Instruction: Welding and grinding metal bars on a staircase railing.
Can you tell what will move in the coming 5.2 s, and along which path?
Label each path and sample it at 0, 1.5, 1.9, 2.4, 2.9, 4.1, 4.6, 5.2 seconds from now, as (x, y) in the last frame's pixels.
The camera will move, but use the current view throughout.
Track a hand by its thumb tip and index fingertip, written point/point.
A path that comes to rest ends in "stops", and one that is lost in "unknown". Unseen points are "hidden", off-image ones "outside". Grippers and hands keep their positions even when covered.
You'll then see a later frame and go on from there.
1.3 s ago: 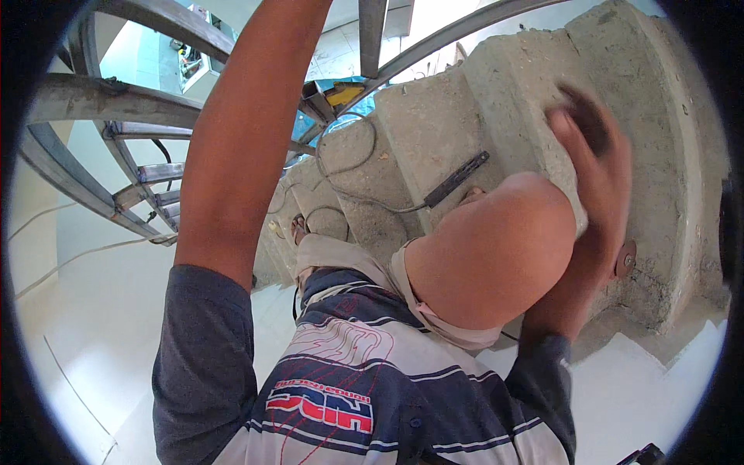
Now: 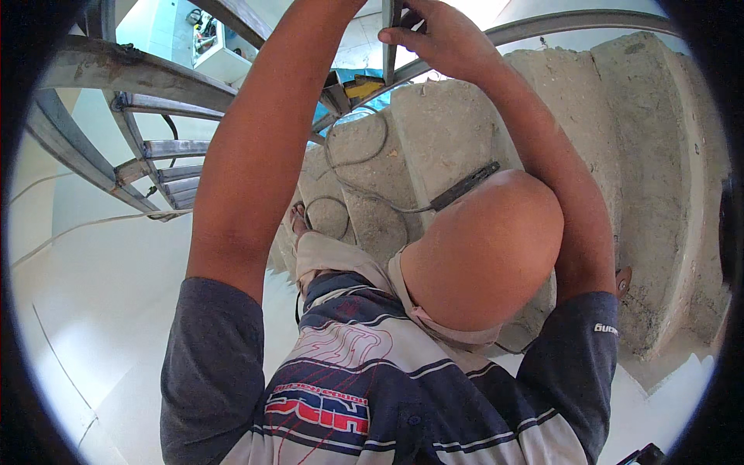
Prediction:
straight square steel bar: (391, 23) outside outside outside outside (392, 30) (388, 39) outside
right hand: (388, 36)/(405, 17) (383, 31)/(385, 8) (382, 41)/(384, 19) (391, 51)/(388, 16) (390, 90)/(389, 62) (381, 72)/(383, 47) (382, 81)/(386, 56) (400, 48)/(390, 29)

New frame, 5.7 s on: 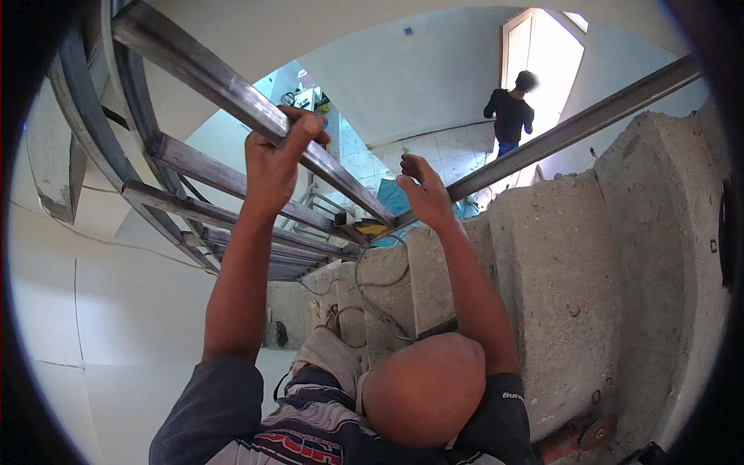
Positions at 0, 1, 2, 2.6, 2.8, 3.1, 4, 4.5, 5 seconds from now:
straight square steel bar: (279, 128) (273, 122) (275, 123) (272, 123) (275, 121) (274, 124) (273, 120) (255, 141) (302, 116)
left hand: (316, 120)/(318, 122) (316, 122)/(236, 102) (314, 121)/(255, 95) (317, 124)/(275, 103) (318, 125)/(274, 105) (320, 124)/(267, 109) (323, 130)/(314, 122) (309, 146)/(300, 144) (340, 119)/(331, 119)
right hand: (402, 178)/(407, 157) (405, 171)/(415, 152) (404, 173)/(413, 152) (402, 174)/(412, 153) (403, 175)/(412, 154) (403, 174)/(411, 154) (415, 168)/(420, 153) (445, 256)/(444, 249) (494, 344)/(506, 335)

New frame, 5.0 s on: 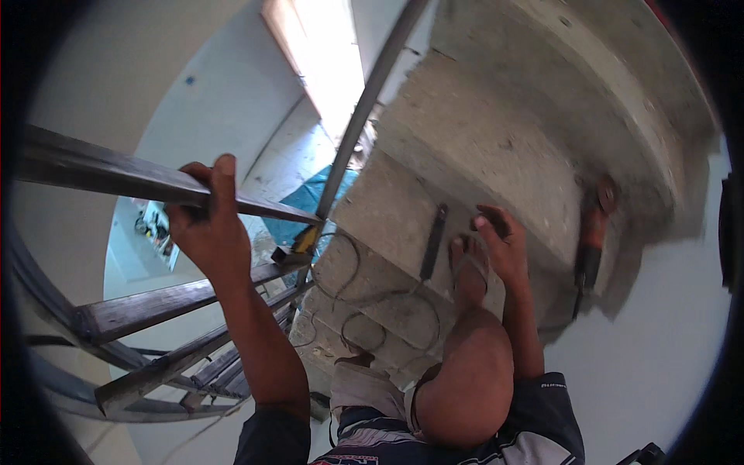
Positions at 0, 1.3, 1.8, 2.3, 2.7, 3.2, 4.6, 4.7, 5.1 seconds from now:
straight square steel bar: (186, 188) (281, 244) (287, 212) (208, 123) (235, 124) (206, 152) (187, 176) stops
black welding electrode holder: (434, 242) (434, 242) (440, 243) (463, 246) hidden (181, 135) (124, 109) (114, 112) (96, 129)
left hand: (223, 160)/(212, 171) (247, 153)/(221, 149) (262, 116)/(230, 136) (277, 168)/(237, 175) (286, 153)/(245, 156) (256, 166)/(230, 180) (235, 170)/(221, 183) stops
right hand: (481, 225)/(480, 212) (518, 346)/(519, 335) (432, 250)/(455, 236) (455, 246)/(462, 236) unknown

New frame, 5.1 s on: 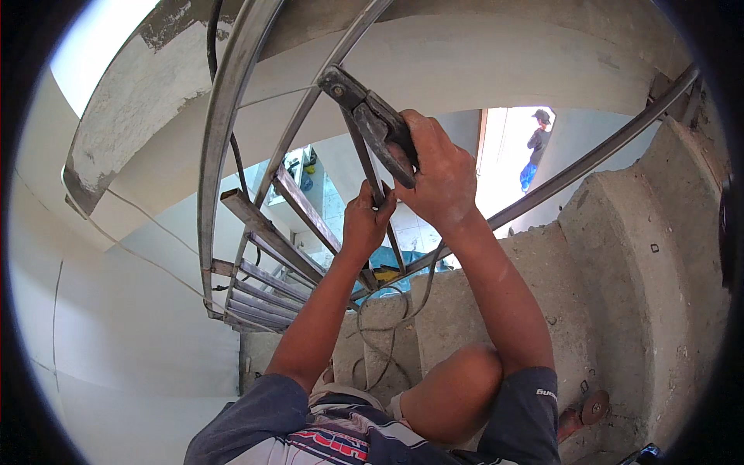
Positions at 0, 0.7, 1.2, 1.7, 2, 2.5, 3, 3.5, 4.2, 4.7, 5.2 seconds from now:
straight square steel bar: (369, 169) (368, 165) (371, 166) (369, 168) (368, 167) (368, 164) (364, 165) (367, 166) (372, 168) (386, 228) (365, 166)
black welding electrode holder: (372, 120) (462, 113) (382, 115) (377, 121) (377, 125) (493, 145) (474, 177) (408, 189) (375, 126) (359, 123) (398, 119)
right hand: (381, 147)/(404, 118) (433, 147)/(452, 133) (384, 148)/(402, 120) (391, 151)/(400, 122) (391, 157)/(401, 129) (478, 160)/(491, 135) (447, 234)/(504, 158) (407, 278)/(434, 151) (371, 185)/(391, 110) (366, 180)/(383, 115) (396, 193)/(422, 102)

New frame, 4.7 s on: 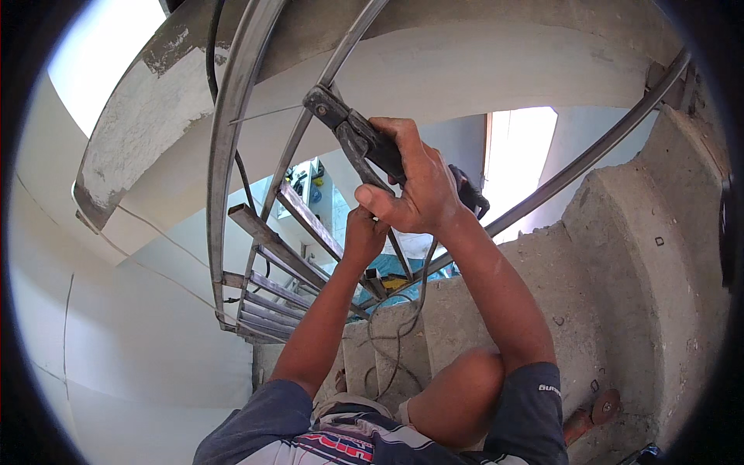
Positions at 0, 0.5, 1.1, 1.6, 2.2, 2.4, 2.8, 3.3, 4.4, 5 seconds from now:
straight square steel bar: (389, 236) (366, 177) (362, 180) (343, 166) (342, 169) (342, 168) (344, 169) (344, 169) (344, 168) (355, 175)
black welding electrode holder: (358, 136) (394, 131) (443, 194) (430, 184) (432, 179) (430, 181) (426, 186) (431, 182) (425, 186) (448, 190)
right hand: (362, 191)/(377, 128) (388, 203)/(412, 113) (424, 250)/(469, 168) (410, 245)/(451, 163) (422, 235)/(448, 157) (429, 228)/(443, 158) (435, 221)/(432, 166) (442, 213)/(436, 162) (448, 215)/(430, 166) (440, 255)/(466, 168)

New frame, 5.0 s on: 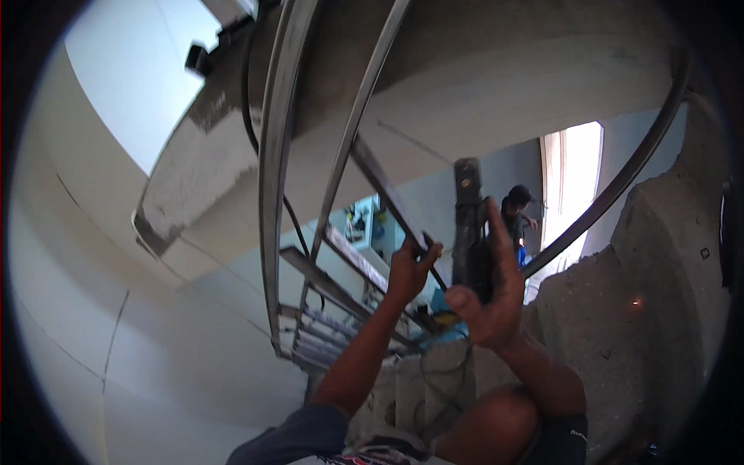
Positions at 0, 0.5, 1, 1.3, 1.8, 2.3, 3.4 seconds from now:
straight square steel bar: (402, 217) (408, 219) (445, 293) (448, 295) (411, 217) (409, 216) (379, 166)
black welding electrode holder: (471, 232) (443, 238) (392, 198) (396, 200) (480, 209) (470, 221) (413, 227)
right hand: (456, 296)/(493, 207) (446, 306)/(458, 224) (394, 254)/(410, 198) (400, 254)/(413, 200) (472, 261)/(483, 201) (459, 263)/(478, 215) (420, 288)/(429, 218)

